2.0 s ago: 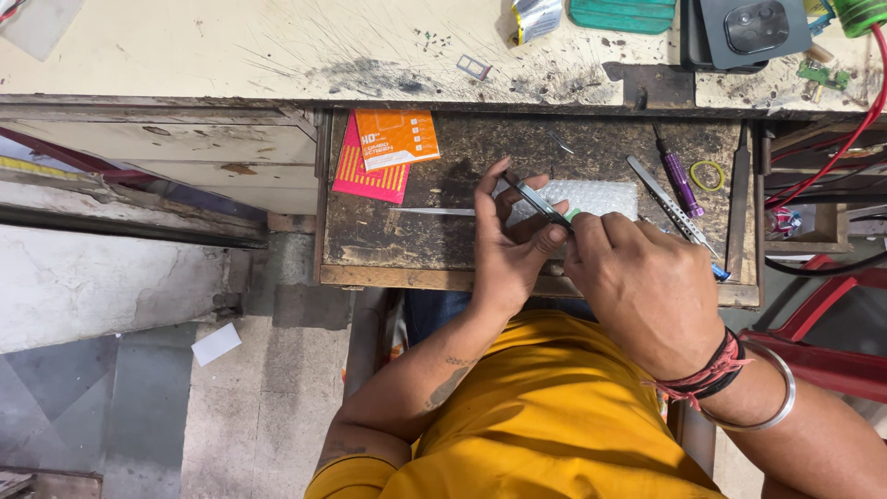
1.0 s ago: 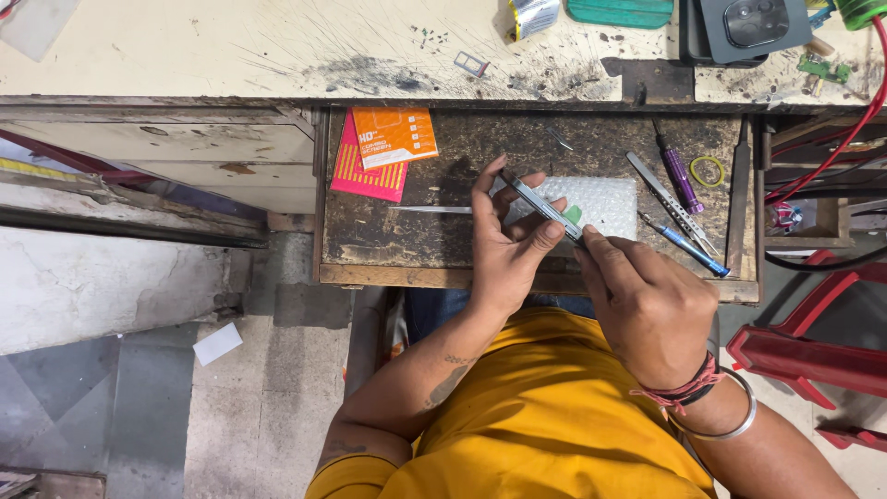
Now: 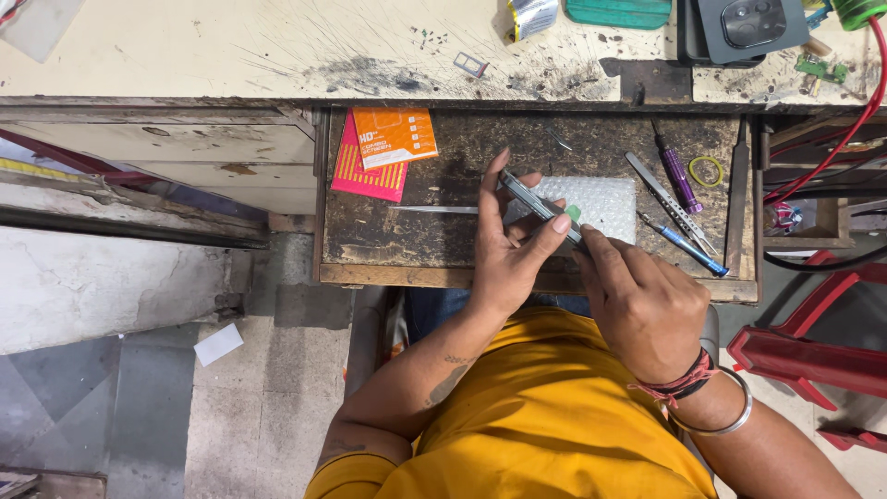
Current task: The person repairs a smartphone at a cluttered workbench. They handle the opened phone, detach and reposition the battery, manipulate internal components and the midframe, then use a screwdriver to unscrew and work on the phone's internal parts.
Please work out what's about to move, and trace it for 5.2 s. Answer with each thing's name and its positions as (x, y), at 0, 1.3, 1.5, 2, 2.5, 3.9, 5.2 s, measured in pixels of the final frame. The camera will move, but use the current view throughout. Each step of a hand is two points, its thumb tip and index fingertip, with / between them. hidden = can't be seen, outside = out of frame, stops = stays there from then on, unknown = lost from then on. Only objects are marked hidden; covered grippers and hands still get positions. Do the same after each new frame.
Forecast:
opened smartphone: (552, 215) (553, 222) (575, 231) (585, 261) (573, 261) (630, 240) (574, 244)
left hand: (560, 222)/(502, 157) (515, 214)/(484, 160) (525, 224)/(493, 164) (529, 249)/(527, 243) (535, 250)/(535, 252) (582, 257)/(578, 229) (538, 232)/(556, 225)
right hand: (583, 258)/(590, 230) (612, 263)/(608, 239) (630, 262)/(631, 246) (638, 272)/(637, 253) (613, 272)/(600, 246) (584, 261)/(588, 248) (606, 251)/(615, 225)

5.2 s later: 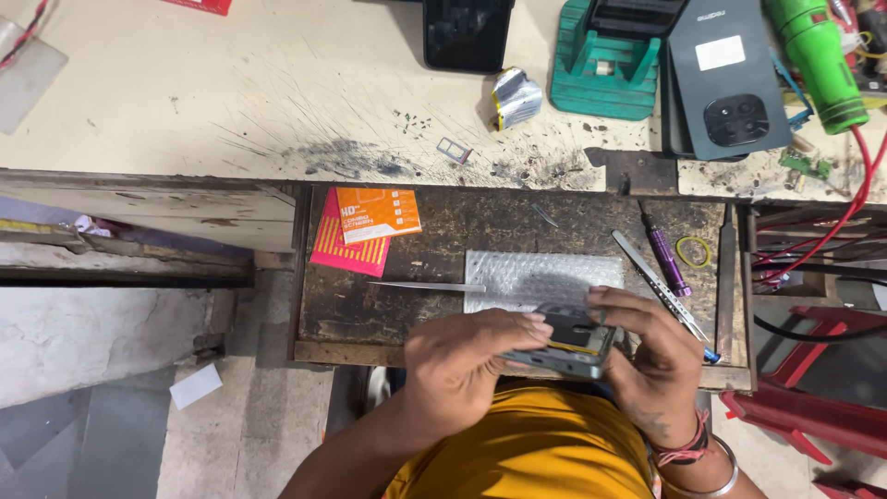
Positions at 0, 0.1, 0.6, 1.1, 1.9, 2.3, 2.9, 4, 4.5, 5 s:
opened smartphone: (560, 341) (569, 339) (606, 352) (551, 292) (542, 302) (543, 303) (543, 303) (532, 304) stops
blue precision screwdriver: (704, 349) (704, 349) (704, 349) (704, 349) (704, 349) (691, 324) (675, 332) (638, 175) (486, 102) (462, 100)
left hand: (522, 334)/(540, 332) (541, 346)/(561, 348) (515, 342)/(547, 322) (512, 316)/(539, 294) (507, 354)/(503, 257) (502, 354)/(505, 263) (499, 347)/(504, 260) (451, 208)/(447, 200) (437, 203)/(431, 197) (444, 204)/(439, 200)
right hand: (593, 341)/(602, 315) (596, 351)/(608, 315) (632, 368)/(657, 333) (604, 327)/(601, 317) (581, 347)/(576, 328) (662, 313)/(674, 301) (665, 334)/(684, 323) (655, 178)/(651, 182) (498, 90)/(511, 92) (473, 90)/(488, 95)

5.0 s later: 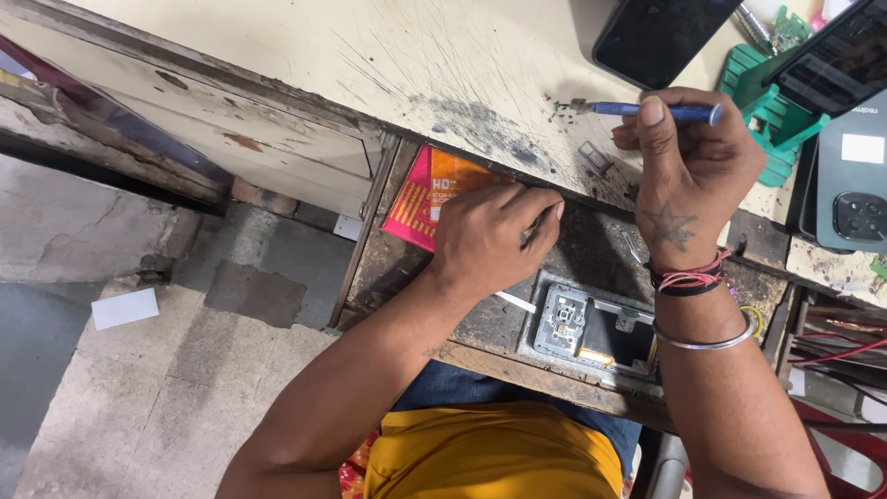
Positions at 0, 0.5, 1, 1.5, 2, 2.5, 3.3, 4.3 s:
blue precision screwdriver: (649, 111) (709, 143) (669, 252) (672, 255) (671, 259) (677, 259) (669, 258) (663, 253)
left hand: (557, 209)/(554, 203) (563, 214)/(557, 208) (586, 266)/(589, 217) (589, 255)/(582, 237) (577, 250)/(578, 240) (562, 258)/(575, 249) (582, 260)/(585, 249) (599, 261)/(588, 247)
right hand: (653, 103)/(653, 112) (726, 140)/(710, 152) (683, 248)/(675, 247) (667, 245)/(658, 245) (663, 249)/(655, 250) (672, 250)/(666, 252) (666, 251)/(657, 254) (668, 249)/(657, 245)

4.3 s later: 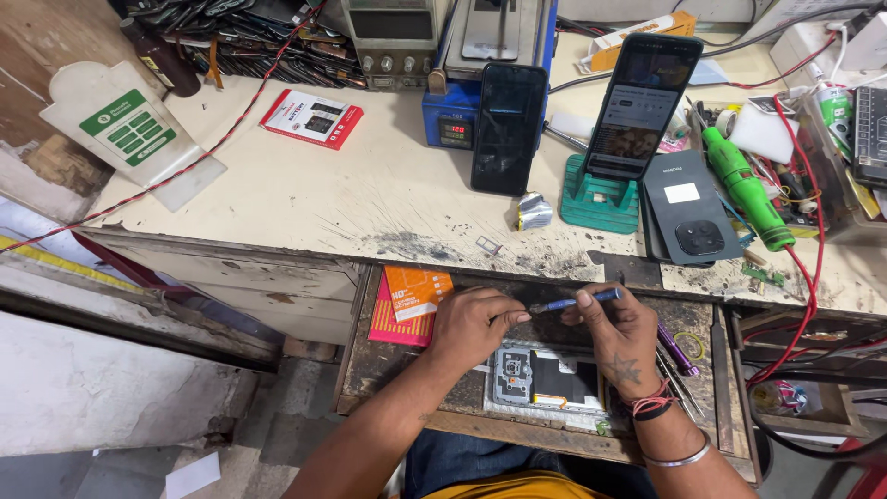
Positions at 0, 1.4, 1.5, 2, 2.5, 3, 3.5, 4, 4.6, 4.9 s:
blue precision screwdriver: (572, 301) (572, 306) (570, 308) (601, 308) (564, 333) (550, 342) stops
left hand: (529, 319)/(520, 310) (532, 326)/(522, 315) (535, 330)/(524, 314) (525, 332)/(523, 296) (525, 351)/(526, 325) (526, 352)/(525, 322) (519, 333)/(521, 314) (508, 314)/(511, 302) (521, 353)/(518, 320) (516, 371)/(521, 325)
right hand: (579, 297)/(577, 298) (573, 304)/(573, 305) (571, 306)/(572, 306) (596, 307)/(619, 285) (556, 335)/(576, 309) (542, 350)/(548, 321) (541, 341)/(544, 313) (541, 348)/(541, 317) (540, 350)/(541, 316) (537, 354)/(539, 317)

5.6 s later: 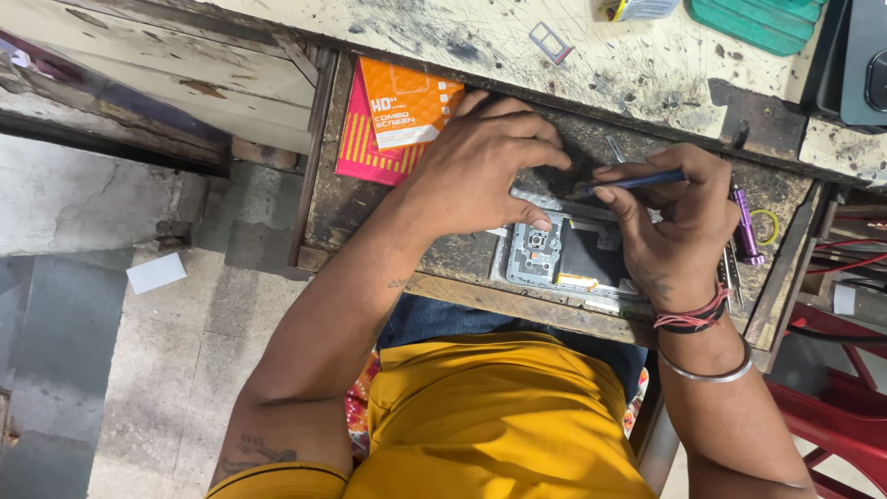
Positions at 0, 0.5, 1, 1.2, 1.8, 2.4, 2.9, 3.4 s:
blue precision screwdriver: (635, 182) (652, 174) (664, 173) (665, 172) (664, 178) (627, 223) (588, 245) (588, 246)
left hand: (541, 235)/(565, 166) (550, 210)/(563, 176) (560, 203)/(560, 184) (561, 198)/(563, 182) (562, 197)/(563, 179) (549, 235)/(561, 181) stops
right hand: (600, 184)/(660, 162) (617, 173)/(685, 165) (631, 169)/(701, 163) (633, 169)/(704, 163) (631, 175)/(703, 169) (598, 233)/(657, 178) (579, 260)/(600, 220) (586, 261)/(591, 232)

